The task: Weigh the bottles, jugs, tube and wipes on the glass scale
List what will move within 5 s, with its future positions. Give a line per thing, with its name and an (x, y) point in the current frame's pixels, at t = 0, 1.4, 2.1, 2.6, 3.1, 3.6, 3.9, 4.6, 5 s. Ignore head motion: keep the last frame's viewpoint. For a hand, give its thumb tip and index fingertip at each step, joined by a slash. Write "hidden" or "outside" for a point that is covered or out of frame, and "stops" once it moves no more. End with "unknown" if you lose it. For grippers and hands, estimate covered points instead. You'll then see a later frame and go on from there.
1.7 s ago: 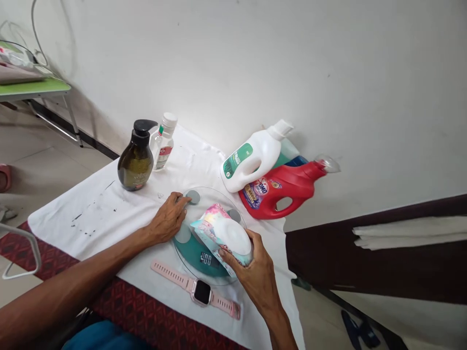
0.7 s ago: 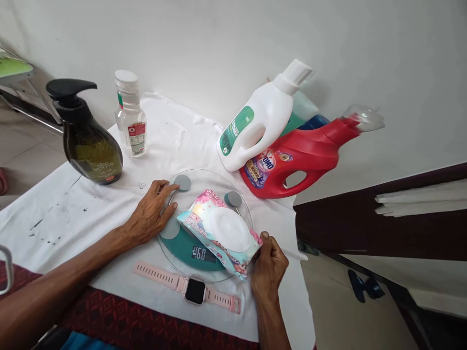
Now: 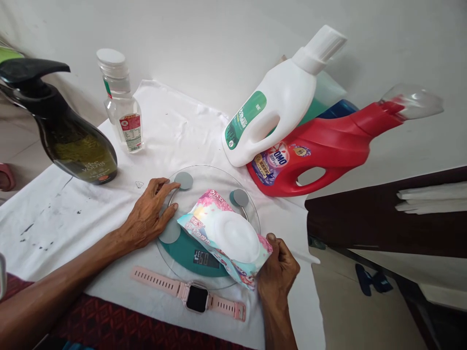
pastel pack of wet wipes: (226, 237) (295, 232) (263, 248) stops
clear bottle with white cap: (123, 107) (123, 107) (123, 107) (128, 113) (240, 196) (261, 223) (268, 222) stops
right hand: (271, 235)/(271, 259) (280, 232)/(316, 229) (121, 158)/(147, 129) (91, 88)/(114, 95) (224, 176)/(231, 170) (250, 216)/(260, 198) (326, 259)/(302, 232) (297, 247)/(281, 237) (290, 243)/(277, 238)

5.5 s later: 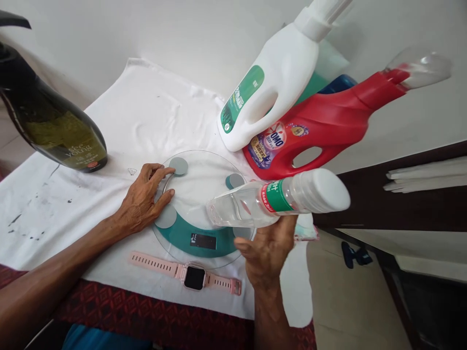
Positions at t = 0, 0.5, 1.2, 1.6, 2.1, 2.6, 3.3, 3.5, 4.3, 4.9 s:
clear bottle with white cap: (263, 201) (258, 202) (234, 122) stops
dark olive pump bottle: (55, 123) (55, 123) (55, 123) (55, 123) (55, 123) (67, 109) (239, 205) (240, 202) (264, 197) (264, 197)
right hand: (235, 226)/(263, 188) (231, 206)/(247, 200) (220, 118)/(240, 115) (214, 119)/(245, 113) outside/(10, 58) outside/(15, 47) (245, 172)/(255, 179) (250, 173)/(252, 170) (280, 207)/(258, 218) (262, 206)/(253, 219)

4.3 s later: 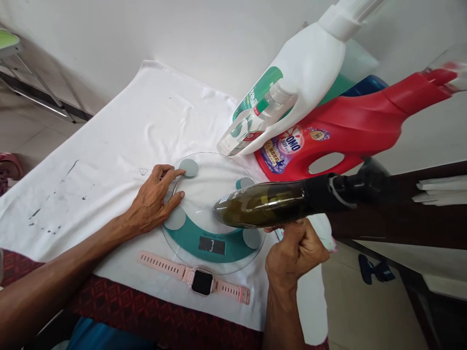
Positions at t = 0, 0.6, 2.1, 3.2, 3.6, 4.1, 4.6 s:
dark olive pump bottle: (277, 204) (277, 204) (277, 204) (345, 249) (344, 194) (277, 152) (282, 150)
right hand: (296, 215)/(271, 225) (275, 213)/(265, 226) (288, 223)/(273, 195) (356, 224)/(353, 222) (381, 175)/(366, 176) (283, 125)/(307, 132) (303, 147)/(347, 145)

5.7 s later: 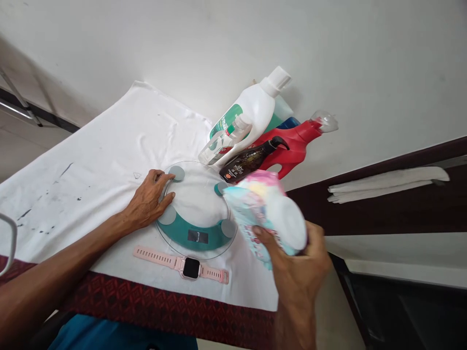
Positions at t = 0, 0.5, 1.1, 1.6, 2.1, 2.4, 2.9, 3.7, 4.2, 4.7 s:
pastel pack of wet wipes: (264, 216) (209, 204) (209, 204) (209, 204) (209, 204) (209, 204) (209, 204) (203, 207) (173, 129) (165, 94)
right hand: (253, 224)/(282, 223) (253, 207)/(247, 196) (266, 212)/(248, 223) (255, 209)/(246, 221) (249, 209)/(243, 219) (245, 209)/(241, 213) (240, 210)/(238, 211) (196, 222)/(221, 193) (165, 124)/(180, 123) (157, 83)/(170, 87)

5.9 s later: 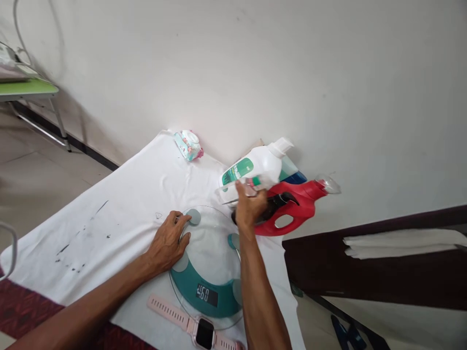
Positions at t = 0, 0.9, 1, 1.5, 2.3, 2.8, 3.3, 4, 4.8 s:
clear bottle with white cap: (239, 191) (246, 245) (246, 245) (252, 244) (252, 244) (252, 244) (249, 244) (229, 170) (212, 145)
right hand: (239, 176)/(249, 181) (234, 246)/(247, 231) (241, 253)/(251, 230) (278, 273)/(253, 274) (262, 263)/(251, 277) (269, 276)/(261, 255) (227, 250)/(249, 232) (216, 169)/(232, 169) (201, 148)/(217, 145)

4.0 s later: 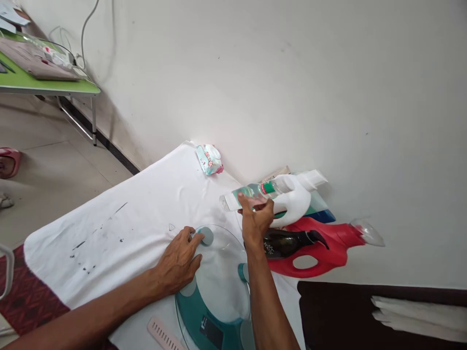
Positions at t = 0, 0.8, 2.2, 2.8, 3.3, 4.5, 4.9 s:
clear bottle with white cap: (252, 194) (234, 164) stops
dark olive pump bottle: (287, 243) (287, 243) (330, 274) (257, 272) (256, 267) stops
right hand: (240, 191)/(255, 193) (222, 165)/(239, 164) (303, 250)/(354, 262) (244, 267)/(264, 257) (280, 296)/(287, 282) (280, 311)/(270, 315) (285, 317)/(272, 311)

